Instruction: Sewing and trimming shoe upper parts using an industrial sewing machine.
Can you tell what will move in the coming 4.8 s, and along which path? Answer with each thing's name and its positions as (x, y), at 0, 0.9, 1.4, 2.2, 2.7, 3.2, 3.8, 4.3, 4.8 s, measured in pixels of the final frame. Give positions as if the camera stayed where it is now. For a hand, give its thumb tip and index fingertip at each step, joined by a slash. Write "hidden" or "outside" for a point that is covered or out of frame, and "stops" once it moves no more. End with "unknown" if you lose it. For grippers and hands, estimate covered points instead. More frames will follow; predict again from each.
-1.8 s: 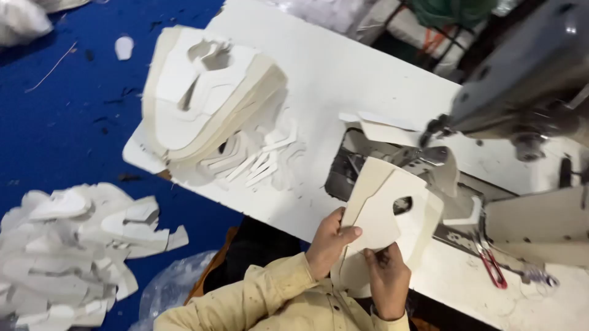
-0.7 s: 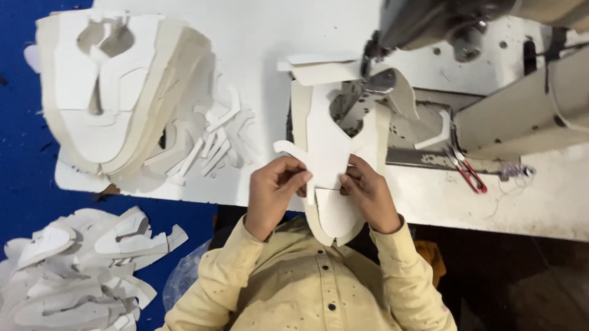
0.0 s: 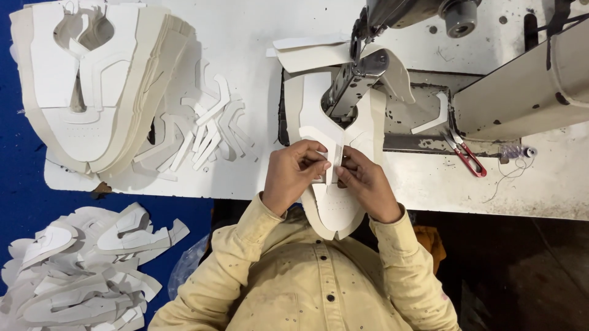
white and cream shoe upper: (335, 152) (335, 154) (336, 158) (339, 157) (344, 136) (325, 124) (319, 102) (315, 103) (311, 117)
small white angled overlay strip: (331, 156) (327, 154) (334, 164) (328, 165) (336, 146) (330, 112) (316, 80) (319, 85) (333, 72)
left hand: (328, 163)/(326, 153) (313, 165)/(295, 152) (316, 153)/(318, 147) (309, 154)/(315, 148) (342, 127)/(341, 116) (343, 88)/(337, 74) (332, 63)/(355, 29) (331, 72)/(317, 24) (338, 67)/(325, 45)
right hand: (338, 170)/(337, 149) (335, 188)/(345, 153) (333, 195)/(351, 150) (333, 195)/(353, 150) (348, 161)/(344, 148) (338, 117)/(329, 119) (321, 88)/(311, 97) (329, 92)/(321, 98) (352, 77)/(343, 94)

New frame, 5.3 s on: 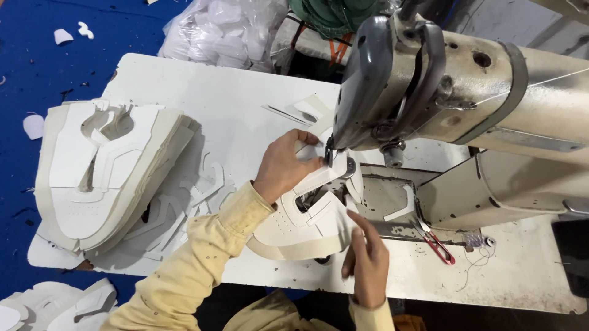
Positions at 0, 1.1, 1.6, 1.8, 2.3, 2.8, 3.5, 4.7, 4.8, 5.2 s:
white and cream shoe upper: (308, 200) (344, 195) (339, 187) (340, 187) (339, 189) (326, 186) stops
white and cream shoe upper: (299, 112) (299, 112) (299, 112) (299, 112) (299, 112) (260, 131) (203, 170) (219, 164) (218, 164) (172, 83)
black scissors: (322, 258) hidden hidden hidden hidden (310, 267) (286, 220) (273, 222) (270, 223) (295, 231)
left hand: (323, 160)/(313, 142) (307, 198)/(302, 179) (329, 190)/(320, 166) (329, 190)/(319, 164) (324, 192)/(313, 165) (274, 135)/(277, 131) (250, 163)/(228, 145) (250, 162)/(240, 158) (247, 160)/(238, 156) (244, 116)/(219, 84)
right hand: (356, 228)/(343, 219) (398, 227)/(398, 197) outside unknown

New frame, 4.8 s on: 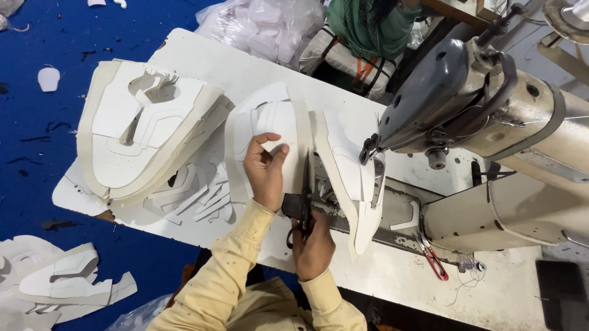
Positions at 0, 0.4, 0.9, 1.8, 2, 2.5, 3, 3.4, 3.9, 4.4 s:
white and cream shoe upper: (352, 179) (352, 179) (364, 187) (375, 178) (374, 178) (372, 180) (373, 169) (366, 158) (331, 173) (336, 185)
white and cream shoe upper: (267, 143) (247, 61) hidden hidden hidden hidden hidden hidden hidden hidden
small white angled overlay strip: (352, 165) (352, 165) (348, 169) (356, 167) (356, 167) (353, 168) (347, 166) (342, 164) (336, 161) hidden
black scissors: (306, 204) (320, 219) (330, 223) (354, 233) stops
left hand: (287, 146)/(280, 141) (296, 105)/(280, 73) (337, 163)/(338, 150) (355, 161)/(351, 142) (355, 173)/(351, 151) (350, 182)/(347, 160) (352, 167)/(347, 139) (346, 165)/(343, 137) (351, 237)/(342, 196) (330, 188)/(328, 175)
right hand: (297, 226)/(313, 209) (316, 241)/(331, 223) (385, 225)/(381, 210) (393, 204)/(407, 188) (394, 204)/(410, 188) (384, 214)/(404, 196) (389, 196)/(404, 182) (520, 225)/(563, 211) (502, 235)/(534, 222) (486, 238)/(528, 225)

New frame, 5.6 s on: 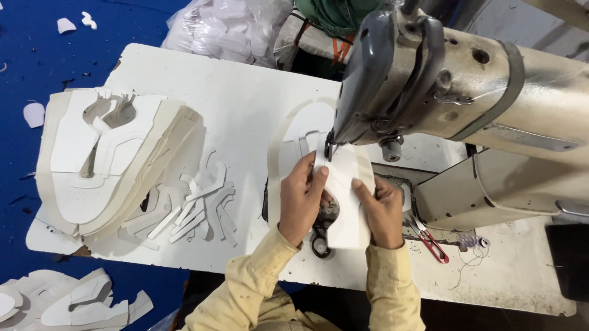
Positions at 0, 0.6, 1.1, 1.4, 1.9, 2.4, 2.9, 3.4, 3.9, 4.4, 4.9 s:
white and cream shoe upper: (322, 175) (318, 171) (320, 170) (325, 162) (348, 163) (293, 153) (290, 167) stops
white and cream shoe upper: (101, 158) (101, 158) (101, 158) (101, 158) (101, 158) (102, 150) (94, 152) (261, 238) (333, 246) (316, 238) (313, 244)
left hand: (325, 166)/(324, 152) (313, 191)/(305, 163) (318, 185)/(310, 158) (320, 169)/(315, 143) (314, 133)/(328, 125) (119, 137)/(58, 135) (96, 158)/(40, 158) (213, 246)/(207, 222) (308, 258)/(308, 247) (198, 229)/(190, 218) (174, 216)/(169, 214)
right hand: (354, 184)/(352, 179) (332, 189)/(326, 190) (335, 180)/(376, 154) (338, 169)/(352, 143) (341, 172)/(361, 155) (361, 159)/(365, 139) (335, 242)/(337, 222) (323, 255)/(323, 235) (362, 261)/(379, 241) (322, 263)/(331, 246) (320, 264)/(325, 249)

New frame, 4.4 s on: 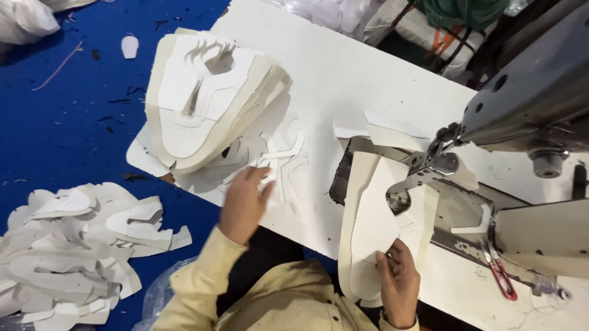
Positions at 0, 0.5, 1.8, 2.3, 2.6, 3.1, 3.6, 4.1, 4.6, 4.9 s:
white and cream shoe upper: (385, 225) (382, 230) (386, 229) (381, 225) (380, 225) (394, 228) (391, 213) (389, 185) (388, 183) (381, 189)
small white angled overlay strip: hidden (244, 167) (372, 224) (372, 227) (373, 226) (388, 234) (392, 208) (395, 174) (398, 169) (405, 168)
left hand: (274, 185)/(269, 172) (252, 167)/(248, 164) (372, 239)/(369, 231) (361, 228)/(348, 219) (365, 226)/(364, 213) (384, 223)/(384, 213) (406, 193)/(406, 169) (408, 164)/(414, 150) (409, 158)/(416, 130) (409, 169)/(404, 148)
right hand: (379, 253)/(390, 240) (377, 254)/(384, 241) (373, 253)/(380, 226) (366, 262)/(381, 232) (362, 265)/(378, 236) (375, 266)/(390, 248) (394, 217)/(385, 218) (401, 185)/(389, 187) (404, 177)/(394, 181) (412, 176)/(401, 177)

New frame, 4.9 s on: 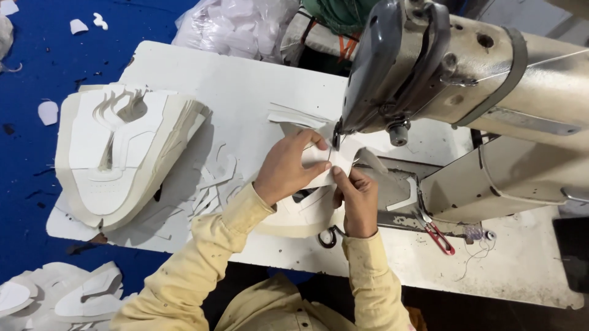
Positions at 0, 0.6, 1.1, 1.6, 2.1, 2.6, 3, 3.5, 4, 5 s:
white and cream shoe upper: (299, 122) (299, 122) (299, 122) (271, 124) (222, 135) (217, 164) (215, 152) (237, 87) hidden hidden
white and cream shoe upper: (308, 188) (317, 190) (354, 172) (342, 175) (342, 175) (342, 175) (342, 175) (342, 175) (343, 174) (350, 167)
small white angled overlay strip: (327, 164) (327, 160) (337, 154) (336, 158) (336, 158) (336, 158) (336, 158) (336, 158) (330, 157) (332, 151)
black scissors: (324, 234) (324, 234) (324, 234) (322, 247) (321, 256) (299, 190) (293, 191) (303, 186) (333, 242) (333, 242)
left hand: (328, 165)/(320, 147) (324, 153)/(312, 136) (332, 156)/(315, 144) (300, 123)/(280, 109) (278, 141)/(270, 122) (264, 143)/(255, 151) (258, 141)/(251, 148) (296, 141)/(267, 109) (327, 159)/(319, 137) (328, 154)/(316, 125)
right hand: (337, 170)/(329, 172) (376, 200)/(371, 193) (408, 200)/(409, 173) (331, 242)/(331, 227) (318, 238)/(319, 239) (287, 221)/(304, 200) (288, 222)/(301, 202) (343, 222)/(348, 210) (346, 216)/(364, 189) (366, 198)/(384, 168)

